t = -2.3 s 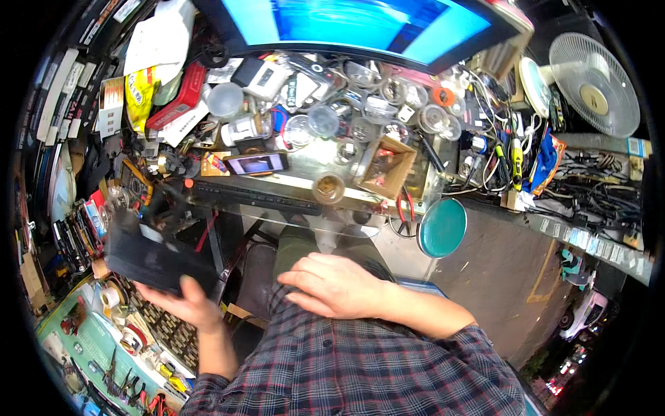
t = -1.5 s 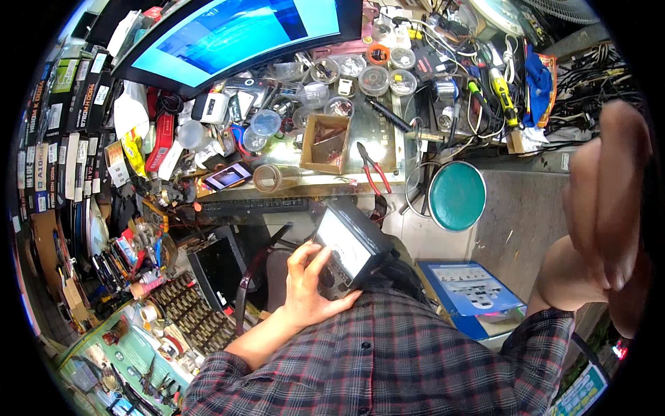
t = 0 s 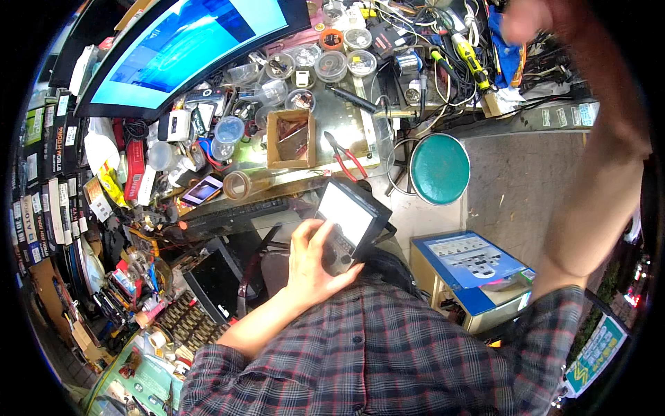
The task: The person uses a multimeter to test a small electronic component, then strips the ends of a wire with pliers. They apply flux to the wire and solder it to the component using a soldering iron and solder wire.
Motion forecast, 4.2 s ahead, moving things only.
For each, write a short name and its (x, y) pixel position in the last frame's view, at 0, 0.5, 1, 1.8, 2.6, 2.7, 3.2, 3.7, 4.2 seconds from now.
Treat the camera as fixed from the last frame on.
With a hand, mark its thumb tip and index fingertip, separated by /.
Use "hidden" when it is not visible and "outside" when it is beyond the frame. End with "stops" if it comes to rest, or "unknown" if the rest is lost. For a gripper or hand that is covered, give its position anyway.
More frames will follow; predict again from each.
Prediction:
analog multimeter: (350, 224) (394, 187) (385, 149) (375, 139) stops
left hand: (354, 265)/(330, 219) (390, 230)/(383, 183) (316, 187)/(318, 185) (324, 221)/(326, 217) (252, 291)/(247, 282) (246, 302)/(243, 296) (251, 274)/(241, 272) (251, 262)/(245, 251) (356, 261)/(355, 254)
right hand: (553, 28)/(486, 39) (386, 221)/(393, 202) (404, 152)/(397, 141) (395, 149)/(399, 136) (365, 313)/(368, 317) (359, 310)/(361, 312) (380, 291)/(383, 293) (352, 190)/(352, 178) (374, 253)/(363, 245)

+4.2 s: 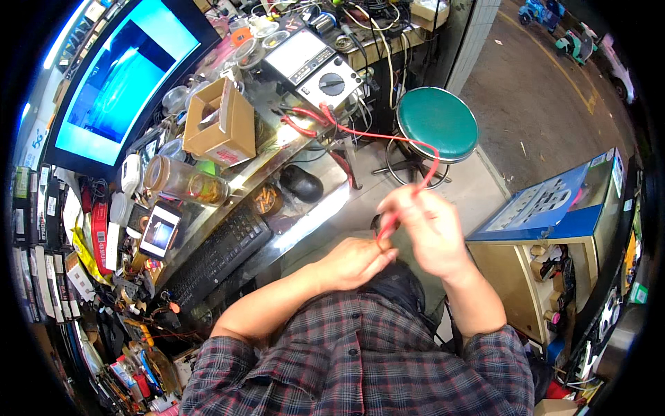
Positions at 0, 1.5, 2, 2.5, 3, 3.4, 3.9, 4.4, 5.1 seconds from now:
gray test probe with red lead: (388, 229) (367, 231) (343, 159) (327, 156) (321, 156) (317, 153) (314, 154) (313, 156) (331, 154)
gray test probe with black lead: hidden (327, 202) (253, 193) (250, 179) stops
left hand: (393, 259)/(388, 254) (320, 217)/(317, 183) (269, 174)/(266, 160) (272, 164)/(269, 152) stops
right hand: (398, 202)/(379, 209) (336, 227)/(333, 200) (320, 162)/(321, 138) (305, 150)/(306, 138) (300, 151)/(302, 139) (296, 150)/(298, 141) (295, 151)/(296, 142) (297, 151)/(295, 141) (305, 146)/(308, 141)

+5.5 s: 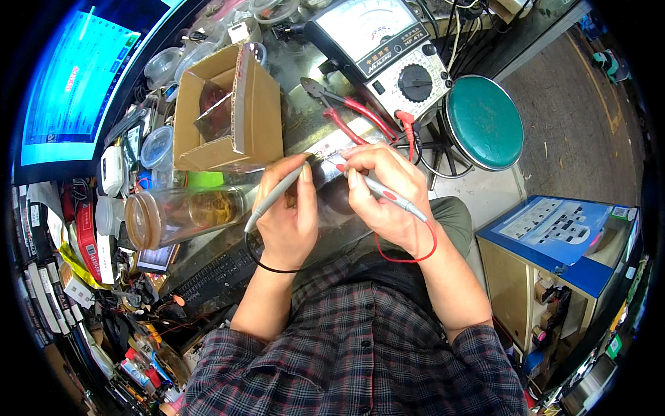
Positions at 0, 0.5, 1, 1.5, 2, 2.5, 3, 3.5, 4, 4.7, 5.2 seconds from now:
gray test probe with red lead: (384, 192) (383, 194) (381, 194) (380, 194) (378, 192) (377, 199) (377, 192) (366, 194) (366, 197) (366, 196) (375, 192)
right hand: (353, 176)/(358, 169) (351, 178)/(355, 169) (349, 178)/(354, 168) (350, 177)/(353, 168) (350, 175)/(354, 168) (349, 177)/(351, 169) (349, 175)/(353, 168) (339, 177)/(344, 164) (341, 177)/(343, 168) (341, 177)/(343, 167) (347, 174)/(350, 163)

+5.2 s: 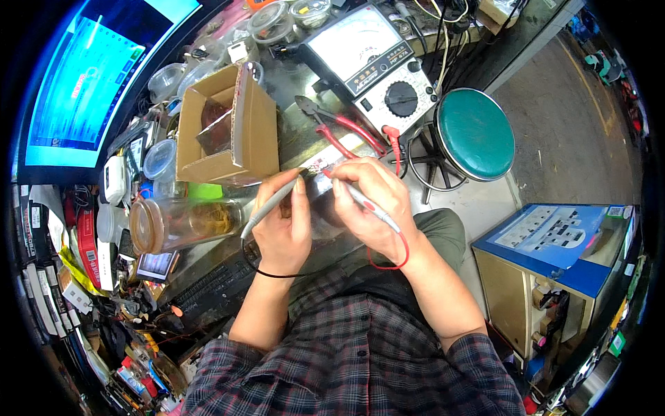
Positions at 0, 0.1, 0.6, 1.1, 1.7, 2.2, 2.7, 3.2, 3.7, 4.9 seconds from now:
gray test probe with red lead: (365, 203) (363, 204) (359, 200) (359, 198) (355, 196) (355, 198) (354, 199) (385, 276) (384, 221) (369, 214)
gray test probe with black lead: (270, 204) (269, 204) (270, 204) (270, 205) (269, 209) (270, 207) (271, 207) (286, 292) (266, 220) (273, 204)
left hand: (297, 185)/(293, 172) (296, 185)/(292, 172) (297, 186)/(293, 171) (298, 185)/(293, 172) (296, 187)/(293, 173) (297, 188)/(293, 176) (296, 187)/(294, 175) (322, 246)/(323, 233) (294, 197)/(295, 173) (298, 180)/(298, 168)
right hand: (338, 187)/(340, 176) (336, 187)/(340, 177) (332, 186)/(334, 173) (333, 185)/(335, 172) (330, 186)/(333, 173) (329, 185)/(333, 172) (330, 184)/(332, 172) (353, 262)/(344, 233) (366, 221)/(366, 188) (341, 198)/(347, 179)

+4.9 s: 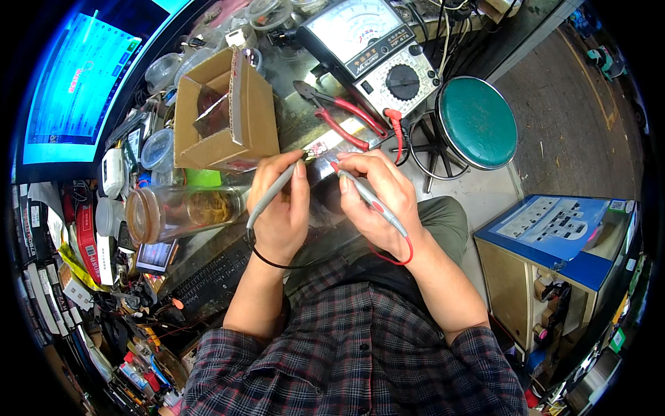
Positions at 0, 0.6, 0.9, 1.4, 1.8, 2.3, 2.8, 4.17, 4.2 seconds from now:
gray test probe with red lead: (372, 200) (364, 200) (363, 200) (361, 203) (361, 204) (363, 199) (399, 287) hidden hidden
small red electronic component with wires: (318, 149) (318, 149) (318, 149) (318, 149) (318, 149) (318, 149) (318, 149) (326, 214) (334, 221)
left hand: (299, 166)/(299, 154) (300, 164)/(301, 154) (299, 165)/(301, 155) (299, 169)/(300, 157) (299, 168)/(299, 157) (299, 171)/(298, 156) (361, 261)/(364, 246) (317, 219)/(314, 194) (323, 224)/(322, 198)
right hand: (343, 184)/(349, 164) (338, 187)/(341, 168) (338, 187)/(341, 168) (337, 188)/(339, 170) (336, 187)/(339, 170) (339, 190)/(341, 171) (372, 274)/(368, 255) (394, 251)/(392, 234) (396, 252)/(394, 234)

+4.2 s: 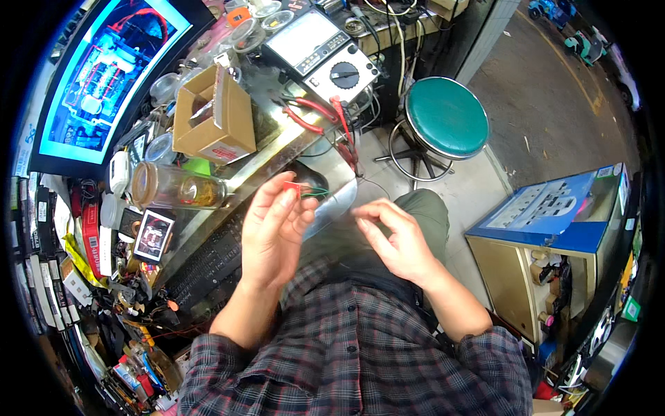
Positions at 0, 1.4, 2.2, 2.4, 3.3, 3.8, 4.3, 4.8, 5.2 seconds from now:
analog multimeter: (323, 56) (323, 56) (323, 56) (323, 56) (450, 122) (470, 111) (466, 108) (437, 96) (437, 96)
small red electronic component with wires: (294, 188) (353, 220) (276, 241) (289, 252) (328, 253) (337, 253) (346, 253) hidden hidden
left hand: (286, 194)/(287, 174) (351, 228)/(356, 221) (277, 249)/(283, 245) (284, 253)/(292, 253) (322, 242)/(335, 243) (342, 263)/(348, 266) (347, 264)/(348, 261) (340, 265)/(343, 261) (313, 273)/(316, 268)
right hand: (363, 228)/(360, 212) (366, 218)/(364, 205) (311, 184)/(321, 168) (312, 99)/(339, 34) (431, 163)/(479, 95) (453, 127)/(486, 107) (453, 118)/(481, 102) (432, 98)/(450, 68) (247, 155)/(219, 120)

